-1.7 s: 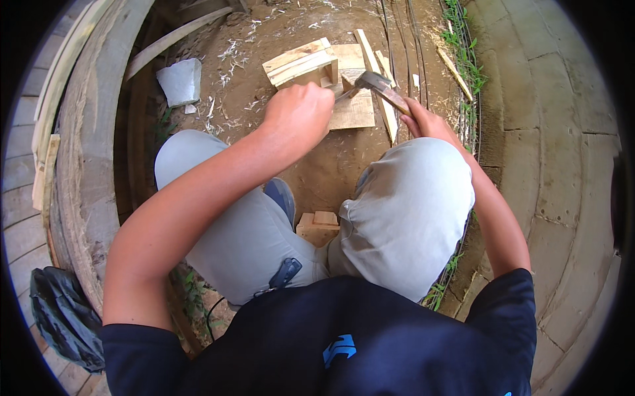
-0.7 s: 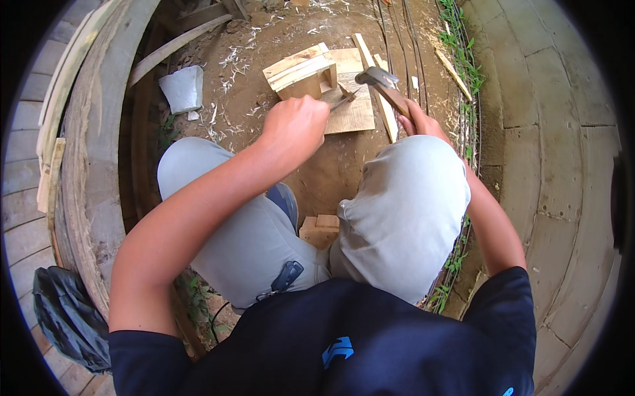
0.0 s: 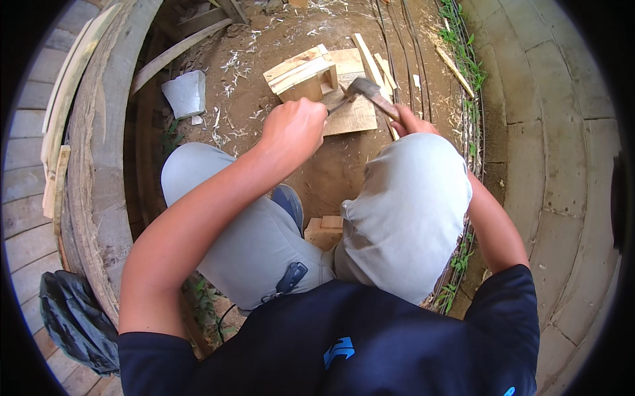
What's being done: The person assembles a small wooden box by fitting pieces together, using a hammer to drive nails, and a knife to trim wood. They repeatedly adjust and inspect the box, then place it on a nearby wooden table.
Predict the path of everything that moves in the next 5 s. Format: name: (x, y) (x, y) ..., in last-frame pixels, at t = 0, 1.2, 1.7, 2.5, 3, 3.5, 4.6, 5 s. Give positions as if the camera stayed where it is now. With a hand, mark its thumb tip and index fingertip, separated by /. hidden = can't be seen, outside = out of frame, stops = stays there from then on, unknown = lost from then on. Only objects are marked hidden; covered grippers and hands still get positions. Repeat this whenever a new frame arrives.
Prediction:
claw hammer with wooden handle: (380, 100) (390, 94) (390, 94) (397, 91) (388, 97) (391, 132) (356, 172) (356, 172)
curved knife with wooden handle: (332, 109) (333, 106) (333, 105) (331, 110) (330, 108) (338, 88) (326, 46) (343, 16)
tapered wooden slat: (345, 92) (345, 92) (345, 92) (345, 92) (345, 92) (349, 86) (390, 34) outside
left hand: (320, 126)/(310, 123) (321, 122)/(309, 119) (319, 123)/(307, 121) (318, 126)/(305, 127) (316, 124)/(306, 123) (327, 96)/(309, 99) (320, 41)/(310, 67) (331, 30)/(330, 46)
right hand: (396, 122)/(397, 110) (399, 118)/(404, 112) (399, 117)/(405, 113) (399, 118)/(405, 111) (395, 120)/(401, 109) (401, 153)/(397, 149) (442, 38)/(430, 50) (327, 25)/(333, 44)

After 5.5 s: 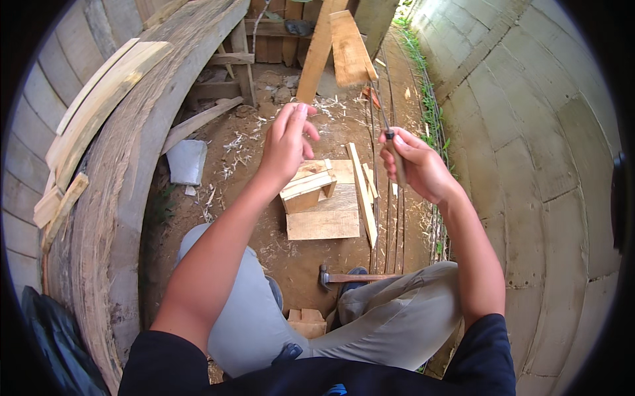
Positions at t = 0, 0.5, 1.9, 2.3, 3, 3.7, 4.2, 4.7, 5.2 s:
curved knife with wooden handle: (390, 137) (366, 151) (342, 161) (340, 162) (348, 151) (339, 134) (391, 120) (378, 134) (366, 171)
tapered wooden slat: (350, 49) (292, 113) (270, 115) (269, 115) (270, 111) (259, 112) (311, 142) (327, 147) (287, 121)
left hand: (299, 105)/(314, 113) (282, 89)/(300, 112) (249, 93)/(268, 101) (248, 93)/(267, 101) (250, 89)/(269, 97) (240, 90)/(255, 99) (316, 116)/(322, 135) (332, 127)/(339, 142) (298, 106)/(302, 117)
right hand: (394, 135)/(382, 142) (371, 152)/(375, 171) (340, 166)/(349, 172) (340, 167)/(349, 173) (347, 156)/(356, 166) (342, 139)/(344, 165) (363, 125)/(376, 131) (344, 154)/(364, 148) (365, 185)/(369, 189)

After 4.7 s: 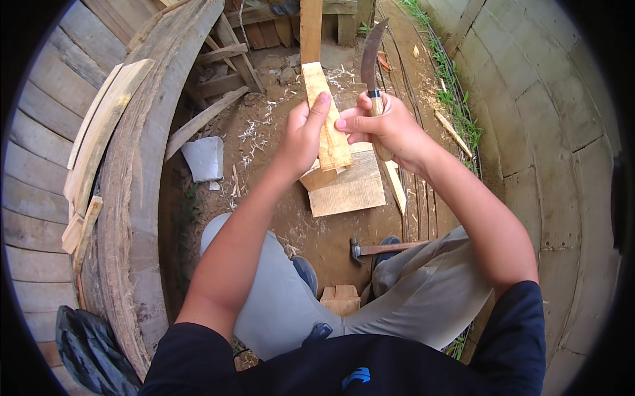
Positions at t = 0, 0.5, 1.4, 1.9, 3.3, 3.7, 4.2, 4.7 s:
curved knife with wooden handle: (374, 93) (384, 135) (365, 165) stops
tapered wooden slat: (326, 117) (284, 100) (341, 109) (379, 91) (387, 110) (375, 105) (371, 98) (356, 70)
small open wooden box: (322, 172) (322, 172) (322, 172) (330, 152) (367, 147) (370, 142) (373, 136) (357, 105)
left hand: (324, 95)/(338, 110) (290, 83)/(299, 92) (326, 89)/(344, 97) (329, 167)/(328, 134) (352, 131)/(349, 117) (354, 128)/(349, 113) (350, 123)/(347, 109) (323, 105)/(322, 92)
right hand: (342, 121)/(363, 110) (385, 151)/(390, 153) (344, 137)/(341, 126) (392, 107)/(391, 99) (360, 92)/(366, 75) (358, 83)/(360, 75) (359, 75)/(359, 63) (395, 82)/(387, 60)

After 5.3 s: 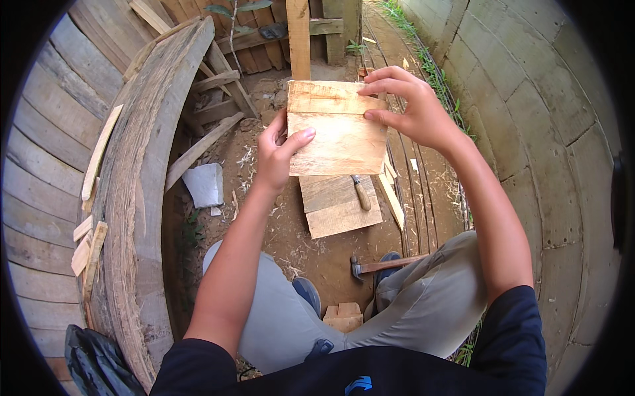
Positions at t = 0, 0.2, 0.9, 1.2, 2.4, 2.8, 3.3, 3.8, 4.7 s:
tapered wooden slat: (335, 98) (341, 103) (335, 95) (336, 96) (329, 104) (324, 107) (324, 106) (324, 107) (316, 111)
small open wooden box: (337, 130) (338, 130) (335, 135) (335, 134) (332, 133) (326, 135) (320, 139) (321, 139) (317, 129)
left hand: (311, 132)/(306, 111) (314, 130)/(307, 110) (310, 128)/(312, 116) (311, 127)/(311, 114) (294, 120)/(303, 112) (284, 110)/(300, 109) (285, 106)/(300, 109) (283, 105)/(305, 109) (268, 108)/(293, 101)
right hand: (370, 114)/(363, 94) (372, 108)/(372, 94) (364, 110)/(361, 95) (363, 109)/(360, 90) (371, 102)/(365, 78) (361, 109)/(355, 82) (360, 114)/(353, 94) (360, 115)/(354, 96) (359, 114)/(362, 75)

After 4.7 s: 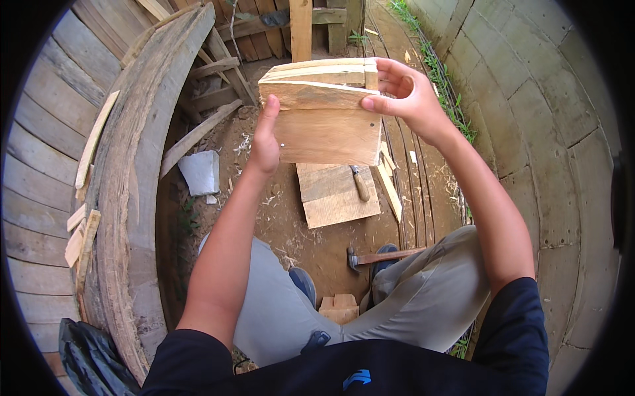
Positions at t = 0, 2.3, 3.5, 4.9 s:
tapered wooden slat: (319, 97) hidden (281, 91) (310, 98)
small open wooden box: (321, 113) hidden (297, 61) (302, 100)
left hand: (269, 93)/(295, 87) (300, 82)/(306, 83) (261, 99)/(258, 77) (277, 84)/(291, 69)

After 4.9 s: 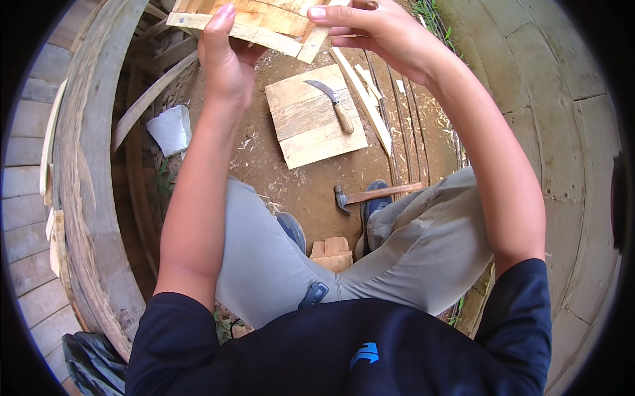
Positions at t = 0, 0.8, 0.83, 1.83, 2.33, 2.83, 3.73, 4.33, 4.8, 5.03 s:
tapered wooden slat: (264, 19) (254, 21) (250, 22) (228, 56) (242, 57) (246, 51) (254, 53) (226, 35) hidden hidden
small open wooden box: (253, 22) (259, 10) (254, 11) (244, 34) (253, 34) (259, 24) (282, 33) (238, 5) (219, 14) (218, 20)
short thin wooden strip: (368, 81) (368, 81) (368, 81) (367, 84) (372, 75) outside outside (352, 12) (288, 49) (288, 45)
left hand: (217, 9)/outside (206, 13)/outside (199, 16)/(223, 0) (208, 36)/(211, 39) (219, 36)/(223, 41) (206, 45)/(223, 36) (219, 39)/(252, 30) (180, 35)/(211, 17) (178, 29)/(207, 33) (181, 32)/(210, 40)
right hand: (311, 15)/(309, 13) (305, 31)/(312, 21) (308, 35)/(311, 23) (368, 102)/(377, 104) (378, 84)/(378, 85) (392, 17)/(392, 11) outside (381, 17)/(374, 19) (319, 38)/(317, 43) (323, 38)/(320, 44)

